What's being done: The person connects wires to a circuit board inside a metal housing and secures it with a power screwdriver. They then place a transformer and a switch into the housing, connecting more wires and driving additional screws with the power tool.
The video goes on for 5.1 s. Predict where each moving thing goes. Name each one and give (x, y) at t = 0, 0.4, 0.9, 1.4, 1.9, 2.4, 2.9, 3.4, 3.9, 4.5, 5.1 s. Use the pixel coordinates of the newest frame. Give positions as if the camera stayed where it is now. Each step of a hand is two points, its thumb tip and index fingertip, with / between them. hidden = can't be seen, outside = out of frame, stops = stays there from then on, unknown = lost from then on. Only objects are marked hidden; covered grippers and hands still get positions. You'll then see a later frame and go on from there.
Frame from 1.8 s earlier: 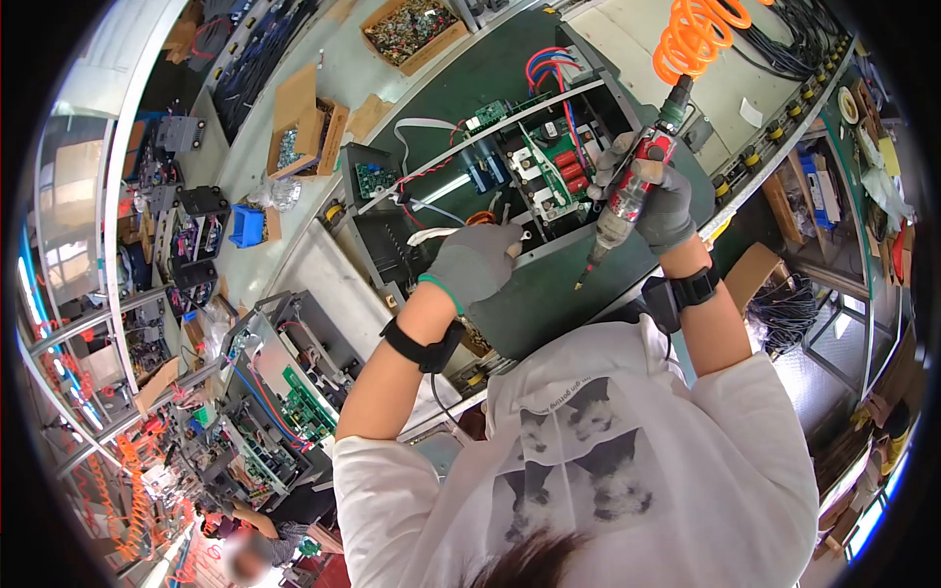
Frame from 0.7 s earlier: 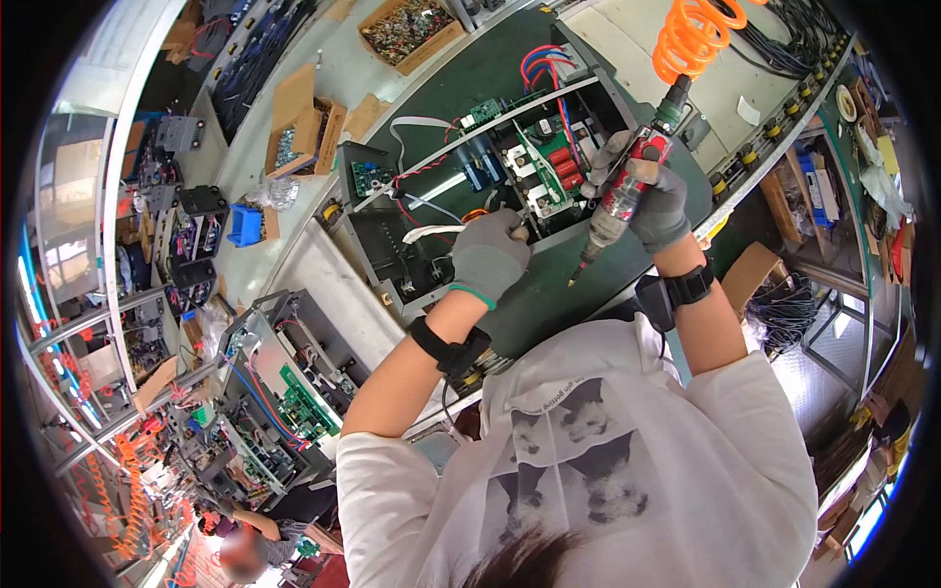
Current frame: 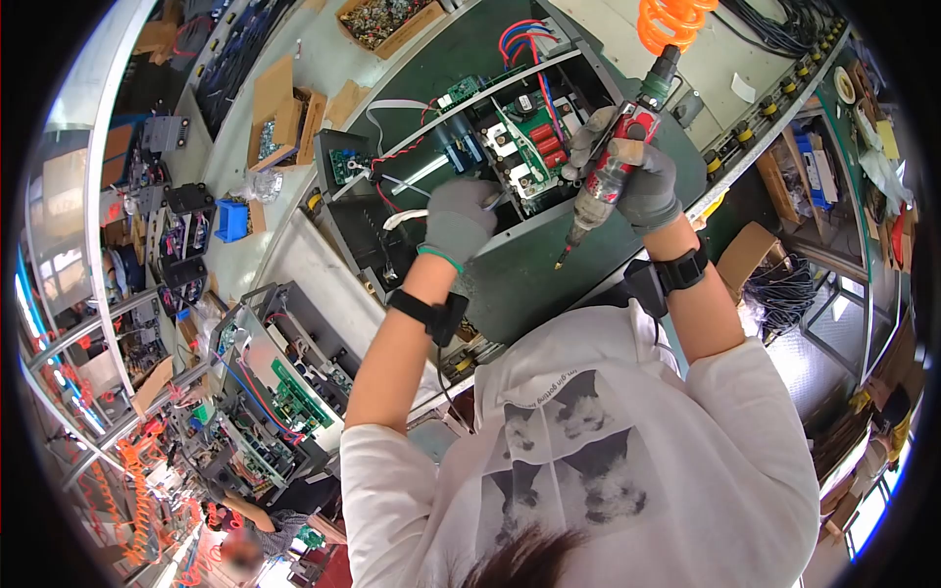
red pneumatic screwdriver: (616, 159) (615, 157) (600, 177) (608, 164) (628, 155) (627, 150) (626, 153) (627, 156) (641, 158) (616, 130) (581, 141)
small brass screw: (559, 266) (553, 265) (539, 272) (544, 272) (558, 264) (564, 252) (561, 259) (562, 260) (552, 248) hidden hidden
left hand: (489, 202)/(486, 203) (484, 224)/(467, 206) (510, 293)/(519, 275) (499, 304)/(509, 282) (502, 213)/(494, 197) (499, 208)/(496, 206) (500, 198)/(497, 198) (498, 202)/(496, 199) (500, 202)/(505, 189) (504, 206)/(507, 189) (512, 198)/(509, 190)
right hand: (622, 150)/(596, 127) (629, 146)/(602, 120) (620, 148)/(596, 122) (622, 144)/(597, 121) (642, 144)/(610, 120) (638, 150)/(607, 124) (633, 154)/(602, 124) (631, 158)/(603, 127) (656, 146)/(634, 114) (585, 145)/(589, 102) (530, 164)/(538, 134)

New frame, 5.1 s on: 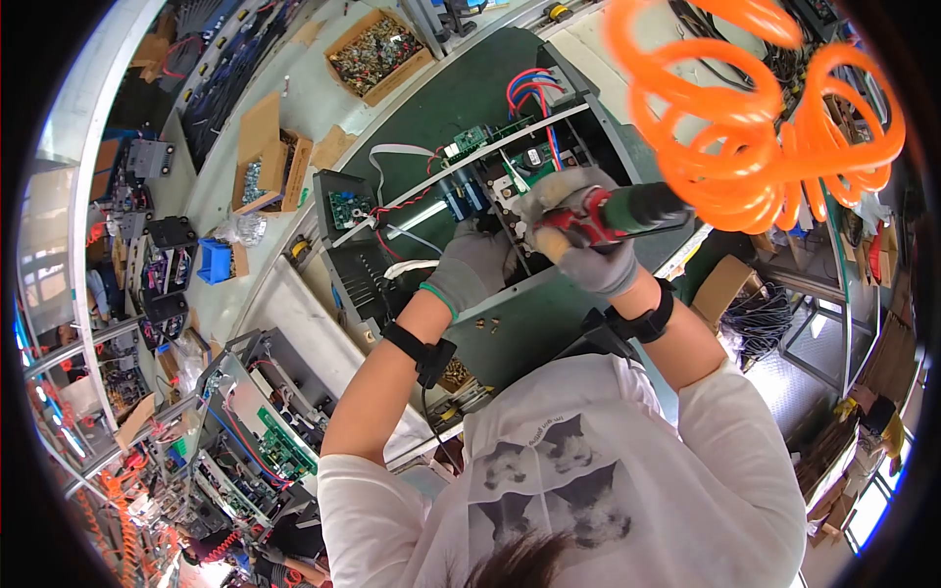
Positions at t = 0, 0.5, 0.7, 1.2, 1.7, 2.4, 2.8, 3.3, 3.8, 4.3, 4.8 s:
red pneumatic screwdriver: (591, 218) (543, 224) (537, 217) (542, 219) (555, 236) (551, 238) (551, 233) (551, 227) (628, 268) (659, 299) (704, 276)
left hand: (507, 257)/(504, 248) (494, 269)/(504, 252) (496, 268)/(500, 264) (512, 257)/(512, 241) (494, 269)/(490, 261) (506, 259)/(508, 250) (507, 256)/(506, 248) (517, 240)/(519, 232) (447, 368)/(449, 360) (485, 328)/(482, 313) (486, 378)/(483, 360)
right hand: (540, 238)/(550, 210) (506, 247)/(499, 211) (508, 238)/(497, 205) (501, 236)/(501, 195) (509, 245)/(515, 202) (506, 244)/(520, 213) (509, 238)/(514, 207) (508, 233)/(507, 192) (606, 275)/(605, 209) (650, 303)/(656, 241) (689, 286)/(699, 222)

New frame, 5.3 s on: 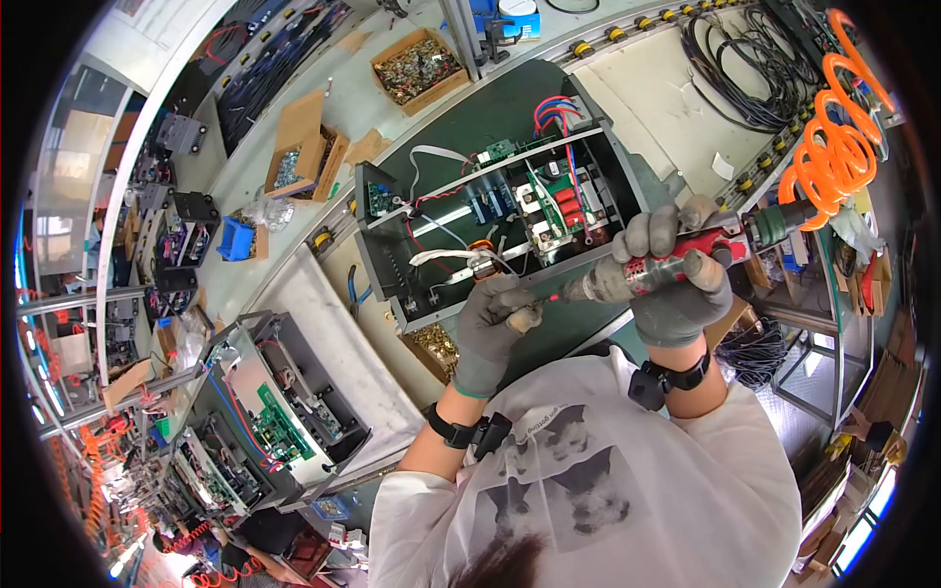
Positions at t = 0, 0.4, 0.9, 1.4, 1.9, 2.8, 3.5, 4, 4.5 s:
red pneumatic screwdriver: (673, 260) (656, 266) (668, 259) (657, 257) (652, 256) (679, 231) (668, 221) stops
long gray wire with ring terminal: (447, 231) (447, 231) (441, 229) (454, 240) (485, 241) (500, 244) (495, 231) stops
small brass screw: (540, 301) (537, 309) (527, 300) (534, 301) (542, 295) (599, 280) (619, 311) (621, 314) hidden
left hand: (529, 313)/(514, 283) (526, 311)/(513, 291) (406, 214)/(397, 202) (434, 215)/(426, 209) (474, 229)/(472, 218) (492, 254)/(497, 254) (498, 203)/(489, 208) stops
right hand: (697, 269)/(691, 214) (685, 267)/(681, 215) (693, 254)/(691, 208) (675, 248)/(674, 211) (675, 243)/(674, 208) (696, 210)/(691, 191) (672, 200)/(661, 190) stops

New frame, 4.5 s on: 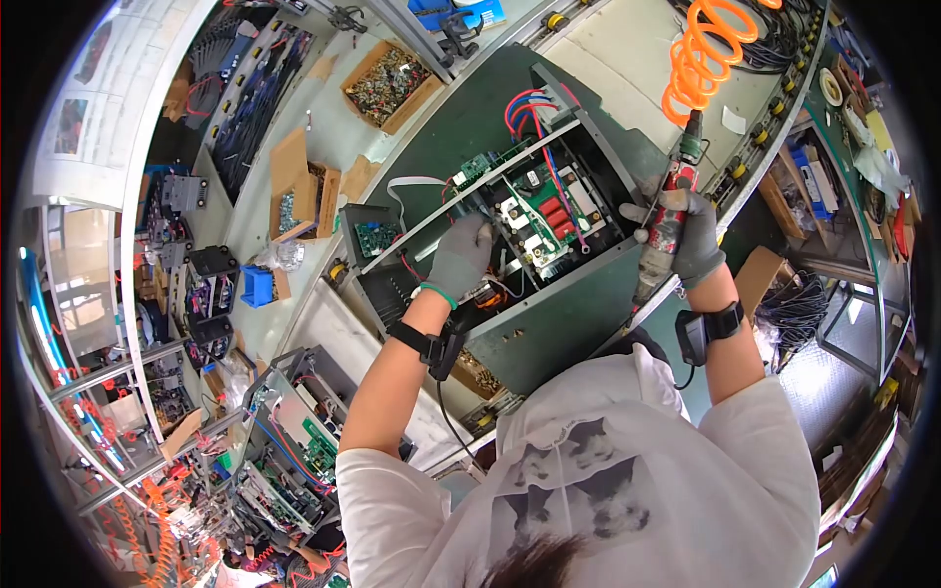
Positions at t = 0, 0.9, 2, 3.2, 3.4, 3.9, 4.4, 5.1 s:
red pneumatic screwdriver: (669, 220) (572, 115) (452, 173) (450, 179) (451, 179) (582, 160) (676, 324) (692, 381)
long gray wire with ring terminal: (490, 250) hidden hidden hidden hidden (457, 253) stops
left hand: (487, 228)/(483, 227) (493, 227)/(489, 220) (488, 233)/(488, 224) (493, 229)/(479, 236) (494, 229)/(484, 229) (417, 295)/(412, 273) (513, 334)/(510, 322) (516, 351)/(529, 333)
right hand: (667, 197)/(655, 183) (531, 142)/(533, 106) (447, 209)/(438, 177) (451, 220)/(434, 181) (450, 222)/(434, 183) (545, 207)/(525, 152) (687, 325)/(688, 271) (728, 392)/(733, 328)

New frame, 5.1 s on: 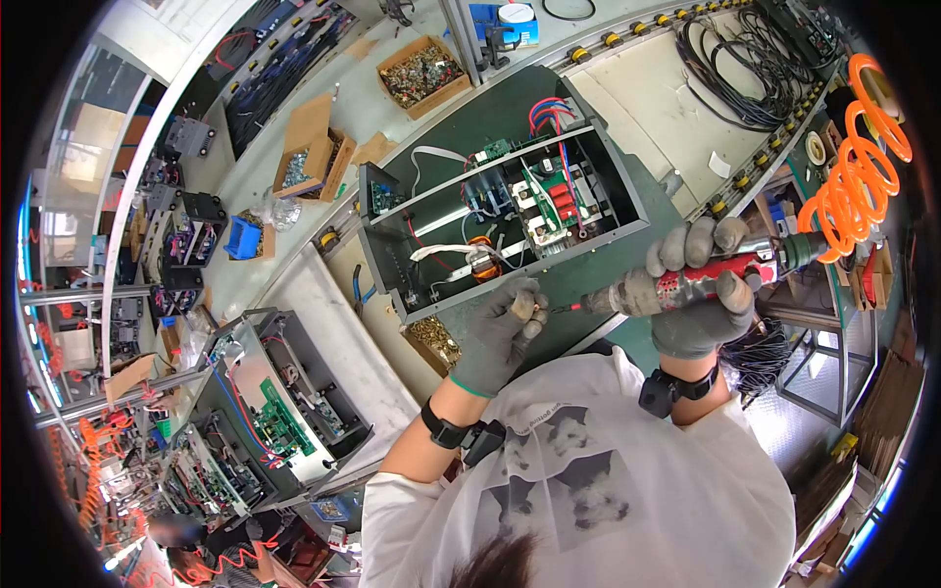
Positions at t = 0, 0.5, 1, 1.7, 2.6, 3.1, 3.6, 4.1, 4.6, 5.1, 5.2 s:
red pneumatic screwdriver: (698, 284) (717, 279) (763, 278) (764, 274) hidden hidden (748, 265) (746, 264) (738, 259) (719, 206) (700, 180)
blue wire with ring terminal: (566, 165) (566, 165) (566, 165) (564, 171) (562, 164) (572, 166) (572, 147) (557, 160) (550, 153) (535, 151) (535, 149)
red wire with ring terminal: (572, 182) (572, 182) (572, 182) (569, 149) (571, 164) (562, 163) stops
small brass screw: (543, 310) (569, 296) (657, 261) (670, 261) hidden hidden (657, 257) (657, 257) (641, 258) (611, 212) hidden
left hand: (525, 295)/(535, 285) (549, 285)/(556, 280) (591, 198)/(564, 177) (564, 199)/(568, 215) (580, 183)/(564, 194) (580, 182)/(580, 192) (591, 163)/(577, 178) (557, 180)/(551, 175) (541, 164)/(532, 170) (526, 165)/(522, 174) (524, 163)/(520, 173)
right hand: (730, 287)/(726, 238) (731, 299)/(734, 251) (788, 289)/(791, 253) (773, 276)/(773, 250) unknown

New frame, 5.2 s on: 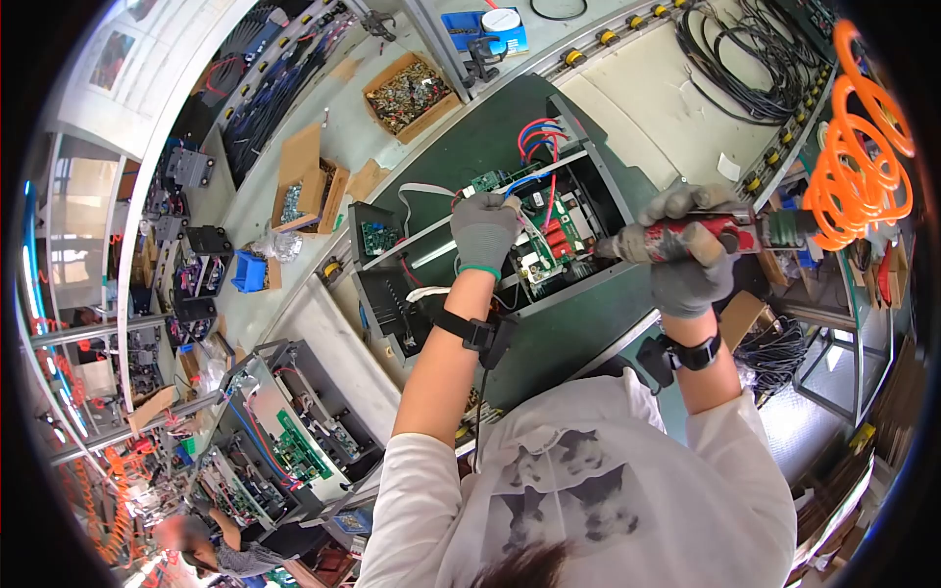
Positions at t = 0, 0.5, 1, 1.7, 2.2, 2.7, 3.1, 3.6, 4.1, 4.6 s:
red pneumatic screwdriver: (697, 238) (609, 206) (583, 204) (549, 194) (541, 196) (600, 244) (662, 330) (668, 357) (695, 346) (731, 309)
small brass screw: hidden hidden hidden hidden hidden hidden hidden hidden (561, 342) (586, 313)
left hand: (513, 198)/(510, 208) (517, 199)/(515, 206) (517, 212)/(507, 212) (512, 229)/(516, 220) (515, 226)/(516, 220) (497, 376)/(500, 368) (507, 351)/(505, 338) (506, 355)/(522, 361) (546, 343)/(559, 336) (572, 292)/(589, 289)
right hand: (695, 234)/(704, 196) (588, 207)/(601, 173) (540, 219)/(542, 187) (517, 217)/(511, 184) (509, 215)/(507, 185) (591, 242)/(587, 182) (667, 329)/(677, 276) (699, 357)/(716, 299) (706, 358)/(718, 300) (763, 312)/(768, 264)

